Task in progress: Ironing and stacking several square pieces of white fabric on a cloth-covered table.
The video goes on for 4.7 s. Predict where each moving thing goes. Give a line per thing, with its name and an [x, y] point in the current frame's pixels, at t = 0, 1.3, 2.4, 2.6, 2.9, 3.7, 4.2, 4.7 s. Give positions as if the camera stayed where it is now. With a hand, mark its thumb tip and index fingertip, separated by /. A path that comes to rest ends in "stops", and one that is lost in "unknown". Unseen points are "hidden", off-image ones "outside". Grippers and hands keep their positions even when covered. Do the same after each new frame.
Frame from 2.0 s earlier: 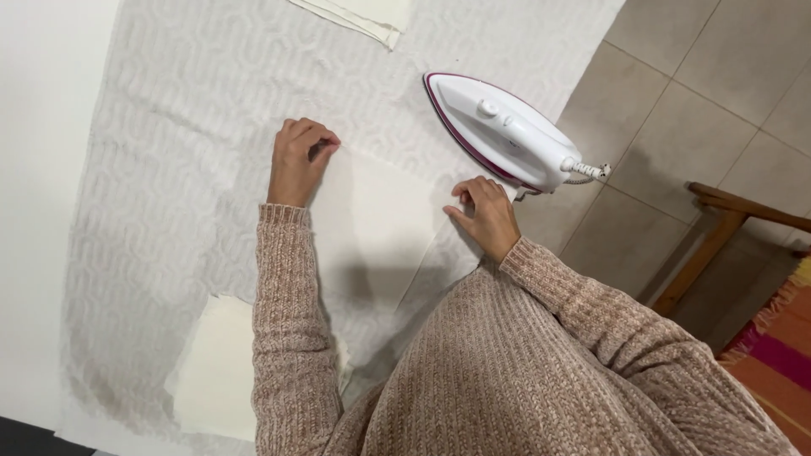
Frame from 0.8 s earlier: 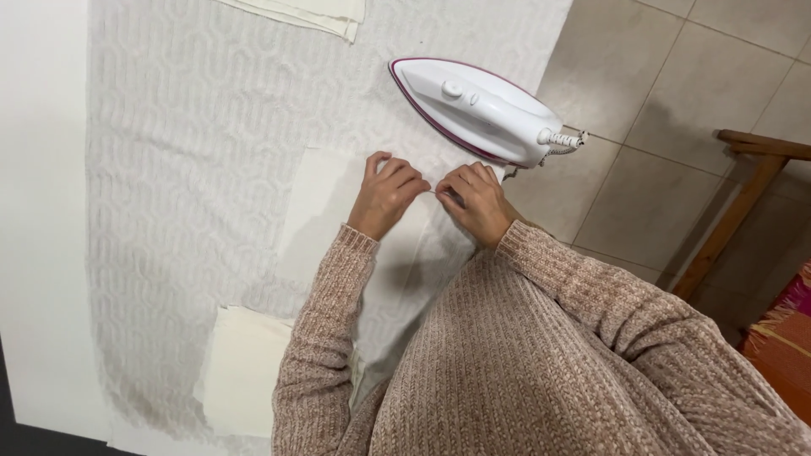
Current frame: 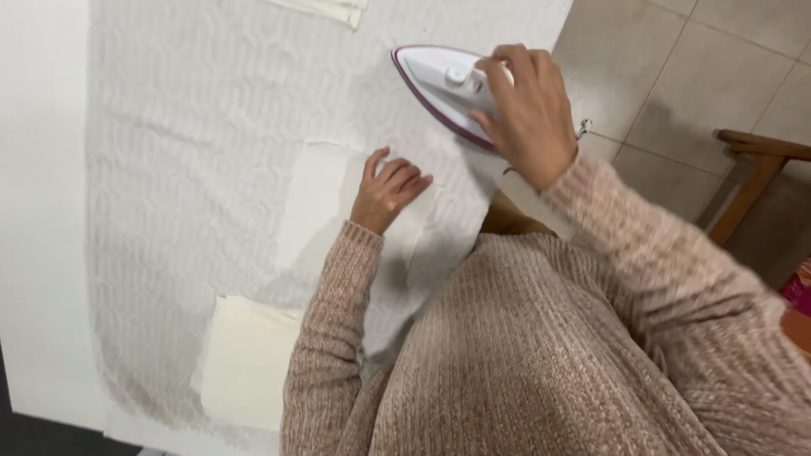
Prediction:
white and magenta iron: [471, 98] [509, 200] [494, 189] [490, 186] [479, 180] [475, 178] [458, 169] [436, 163]
left hand: [419, 174]/[428, 176] [411, 169]/[417, 167] [394, 165]/[397, 163] [392, 164]/[396, 161] [369, 153]/[375, 150] [325, 140]/[327, 139] [326, 139]/[325, 140] [318, 136]/[319, 135]
right hand: [474, 105]/[483, 63] [496, 216]/[509, 199] [481, 211]/[496, 190] [475, 207]/[491, 187] [463, 200]/[480, 180] [459, 202]/[478, 181] [440, 195]/[459, 169] [416, 185]/[436, 160]

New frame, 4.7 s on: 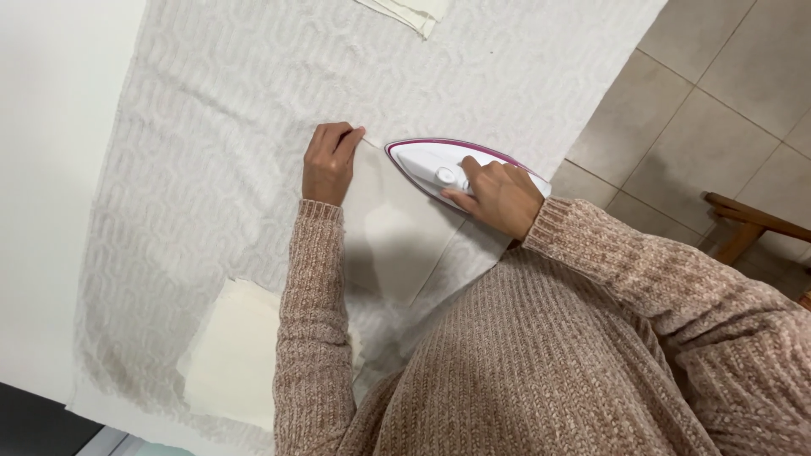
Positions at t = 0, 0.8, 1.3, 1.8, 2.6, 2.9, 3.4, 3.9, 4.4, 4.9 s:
white and magenta iron: [465, 177] [433, 161] [430, 157] [486, 197] [543, 228] [499, 204] [431, 150] [470, 159] [533, 112] [533, 112]
white fabric square: [384, 217] [381, 218] [389, 220] [389, 220] [389, 220] [389, 220] [389, 220] [389, 220] [397, 224] [414, 289]
left hand: [357, 133]/[359, 132] [346, 128]/[349, 126] [360, 162]/[338, 132] [381, 159]/[353, 131] [393, 158]/[363, 133] [387, 157]/[358, 130] [359, 165]/[326, 137] [386, 142]/[337, 119] [375, 150]/[360, 140] [384, 306]/[376, 295]
right hand: [447, 192]/[467, 173] [413, 170]/[440, 153] [404, 164]/[434, 150] [464, 203]/[490, 194] [530, 235]/[551, 227] [481, 212]/[503, 196] [412, 150]/[442, 142] [451, 164]/[481, 146] [437, 160]/[437, 100] [489, 221]/[468, 210]

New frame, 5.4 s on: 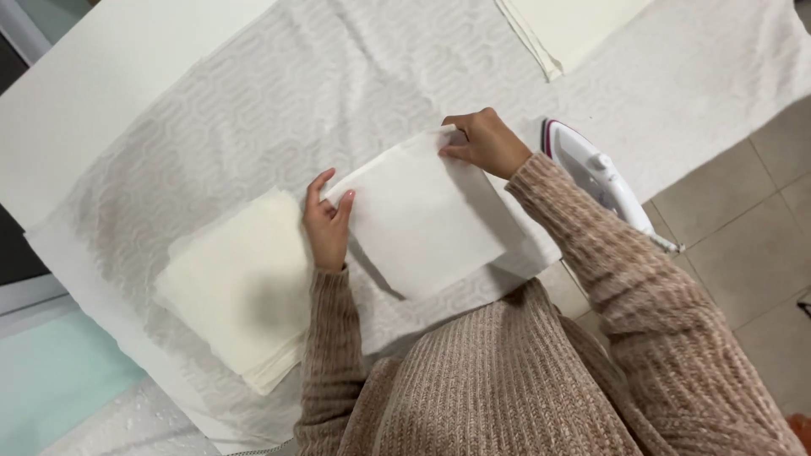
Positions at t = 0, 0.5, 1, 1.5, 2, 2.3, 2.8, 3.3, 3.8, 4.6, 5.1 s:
white and magenta iron: [596, 181] [596, 181] [596, 181] [596, 181] [596, 181] [572, 190] [556, 219] [543, 210] [538, 206] [492, 215] [470, 220]
white fabric square: [424, 213] [404, 203] [399, 192] [394, 190] [397, 191] [398, 192] [384, 194] [378, 198] [389, 184] [384, 182] [394, 171]
left hand: [348, 190]/[327, 166] [366, 214]/[357, 204] [467, 242]/[465, 231] [470, 221]/[470, 218] [470, 222]/[476, 218] [471, 221]/[480, 217] [461, 217]/[470, 214] [452, 225]/[451, 214] [390, 254]/[387, 254] [385, 257]/[375, 259] [390, 246]/[382, 250]
right hand: [447, 154]/[441, 136] [475, 171]/[472, 165] [490, 219]/[484, 217] [481, 216]/[484, 212] [488, 215]/[490, 205] [562, 193]/[583, 158] [558, 230]/[572, 207] [541, 230]/[555, 207] [536, 229]/[552, 206] [483, 241]/[505, 216] [462, 247]/[482, 224]

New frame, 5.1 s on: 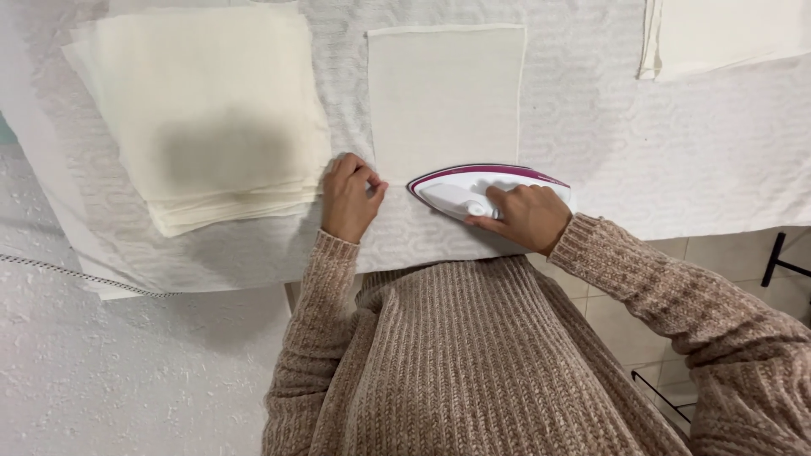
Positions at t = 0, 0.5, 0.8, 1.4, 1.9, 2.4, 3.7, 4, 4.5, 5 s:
white and magenta iron: [489, 196] [473, 195] [474, 198] [547, 210] [582, 214] [532, 200] [554, 197] [611, 187] [640, 175] [640, 175]
white fabric square: [446, 105] [451, 99] [451, 99] [451, 99] [451, 99] [451, 99] [451, 99] [451, 99] [468, 90] outside
left hand: [383, 184]/[373, 185] [384, 184]/[374, 170] [386, 188]/[388, 161] [431, 216]/[419, 178] [432, 215]/[420, 178] [431, 212]/[418, 175] [439, 205]/[409, 162] [429, 101]/[417, 60] [513, 36]/[511, 9] outside
right hand: [471, 220]/[497, 206] [451, 219]/[475, 203] [453, 221]/[476, 205] [534, 219]/[558, 211] [578, 221]/[600, 216] [517, 214]/[537, 200] [550, 204]/[570, 195] [616, 181]/[635, 192] [599, 139]/[624, 120] [621, 52]/[628, 44]

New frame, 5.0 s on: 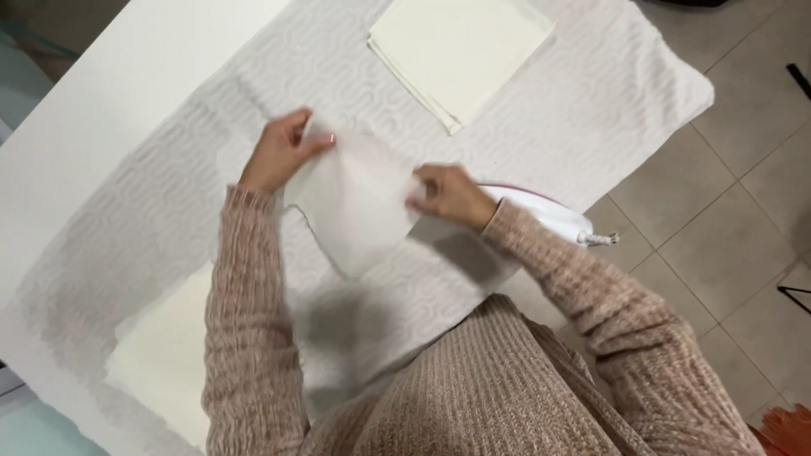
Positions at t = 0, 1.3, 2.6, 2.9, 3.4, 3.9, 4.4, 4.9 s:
white fabric square: [355, 196] [403, 137] stops
white fabric square: [167, 355] [167, 355] [186, 387] [189, 379] [193, 377] [191, 374] [180, 406] [259, 345]
left hand: [333, 145]/[322, 134] [357, 350]/[352, 337] [259, 389]/[252, 383] [264, 391]/[258, 383] [255, 390]/[258, 382] [250, 388]/[251, 386] [181, 436]/[176, 433] [170, 383]/[174, 377]
right hand: [410, 202]/[416, 188] [249, 313]/[246, 316] [251, 378]/[247, 374] [272, 374]/[265, 372] [268, 370]/[267, 367] [275, 368]/[268, 364] [271, 375]/[271, 375] [346, 271]/[332, 276]

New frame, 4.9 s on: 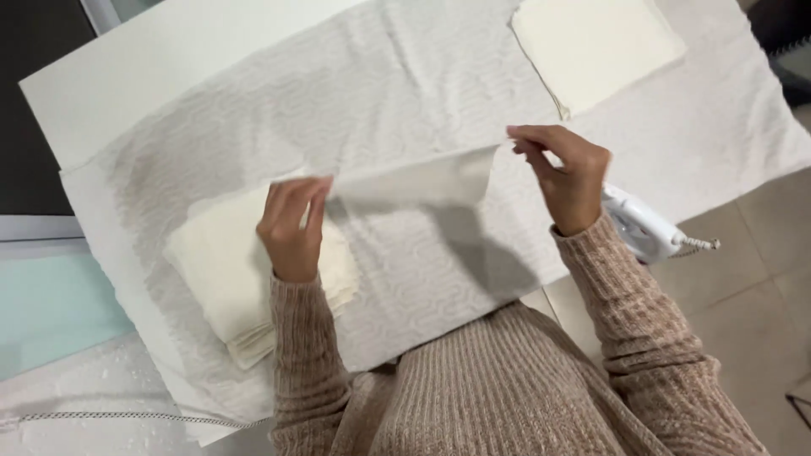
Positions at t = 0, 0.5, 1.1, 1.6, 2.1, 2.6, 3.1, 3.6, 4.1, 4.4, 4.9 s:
white and magenta iron: [637, 225] [637, 225] [637, 225] [637, 225] [637, 225] [637, 225] [637, 225] [633, 232] [556, 250] [466, 255] [451, 217]
white fabric square: [416, 180] [485, 210] [488, 216] [539, 185] [529, 209] [490, 216] [476, 202] stops
left hand: [324, 186]/[330, 181] [438, 284]/[445, 283] [415, 265]/[423, 272] [445, 111]/[451, 109] [422, 174]/[428, 177] [395, 212]/[384, 200] [439, 289]/[409, 262] [430, 286]/[419, 261] [414, 269]/[420, 257] [405, 268]/[413, 254] [409, 240]/[409, 223]
right hand: [520, 138]/[511, 133] [574, 245]/[566, 244] [569, 257]/[563, 254] [595, 265]/[591, 266] [475, 294]/[472, 295] [523, 260]/[525, 252] [536, 254]/[551, 237] [633, 235]/[667, 203] [563, 270]/[557, 256] [464, 261]/[477, 262] [446, 213]/[463, 222]

